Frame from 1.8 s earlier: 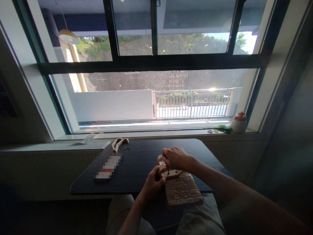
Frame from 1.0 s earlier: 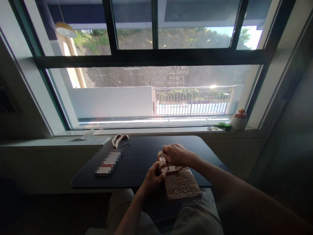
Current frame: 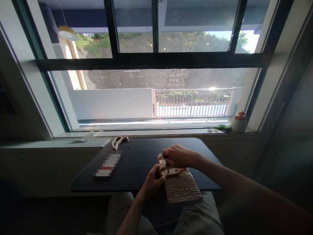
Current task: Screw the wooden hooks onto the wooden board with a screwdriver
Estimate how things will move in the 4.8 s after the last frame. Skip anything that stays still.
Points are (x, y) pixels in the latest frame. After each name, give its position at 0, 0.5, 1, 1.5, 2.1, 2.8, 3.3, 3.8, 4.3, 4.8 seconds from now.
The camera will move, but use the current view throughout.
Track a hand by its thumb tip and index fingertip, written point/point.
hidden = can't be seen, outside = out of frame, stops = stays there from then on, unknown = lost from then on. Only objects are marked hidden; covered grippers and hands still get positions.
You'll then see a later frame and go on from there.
textured wooden board: (182, 185) (181, 186) (182, 185) (182, 185) (182, 185) (180, 187) (184, 190) (176, 188) (179, 197) (178, 194)
small screwdriver: (168, 163) (167, 163) (168, 160) (167, 164) (168, 160) (170, 163) (172, 166) (170, 165) (170, 168) (171, 171)
left hand: (165, 175)/(166, 170) (166, 175)/(166, 168) (165, 175)/(166, 168) (165, 175)/(165, 170) (165, 175)/(166, 168) (163, 176)/(160, 170) (170, 175)/(167, 172) (166, 173)/(167, 168) (172, 183)/(171, 173) (170, 179)/(169, 170)
right hand: (166, 159)/(166, 160) (166, 156)/(167, 156) (168, 159)/(165, 156) (165, 160)/(164, 158) (167, 158)/(166, 156) (172, 160)/(171, 161) (170, 163)/(172, 164) (173, 163)/(169, 160) (175, 178)/(172, 177) (175, 172)/(176, 173)

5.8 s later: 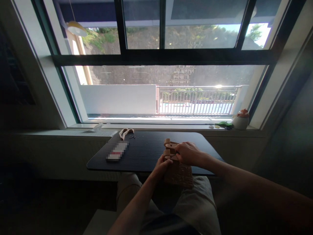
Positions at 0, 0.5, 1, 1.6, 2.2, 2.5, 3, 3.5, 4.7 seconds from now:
curved wooden hook: (171, 155) (167, 153) (170, 155) (167, 153) (168, 153) (170, 154) (169, 154) (169, 154) (165, 155)
right hand: (177, 154)/(179, 155) (172, 155)/(175, 158) (176, 156)/(177, 156) (172, 153)/(172, 155) (174, 155)/(176, 157) (175, 150)/(177, 153) (175, 152)/(175, 155) (175, 154)/(174, 152) (171, 154)/(171, 157)

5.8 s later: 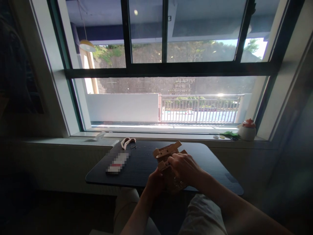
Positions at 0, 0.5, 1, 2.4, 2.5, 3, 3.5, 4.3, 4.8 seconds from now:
textured wooden board: (176, 180) (176, 160) (178, 158) (175, 156) (174, 154) stops
curved wooden hook: (167, 164) (172, 156) (168, 155) (166, 155) (166, 155) (166, 154) (166, 154) (165, 152) (165, 156)
left hand: (163, 172)/(167, 165) (165, 163)/(167, 165) (162, 163)/(165, 165) stops
right hand: (173, 165)/(173, 166) (169, 169)/(168, 169) (166, 171)/(164, 171) (169, 167)/(169, 166) (169, 165)/(170, 165) (168, 170)/(168, 171) (166, 169)/(166, 171) (164, 169)/(163, 171) (164, 164)/(166, 164)

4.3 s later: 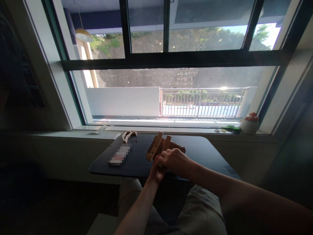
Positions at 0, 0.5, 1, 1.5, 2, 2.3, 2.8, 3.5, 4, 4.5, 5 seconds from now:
right hand: (165, 161)/(163, 162) (164, 156)/(167, 156) (165, 157)/(167, 157) (164, 160)/(164, 160) (166, 157)/(167, 158) (164, 160)/(164, 159) (164, 160)/(164, 166) (166, 159)/(167, 160) (170, 159)/(170, 157) (168, 158)/(168, 157) (162, 158)/(165, 158)

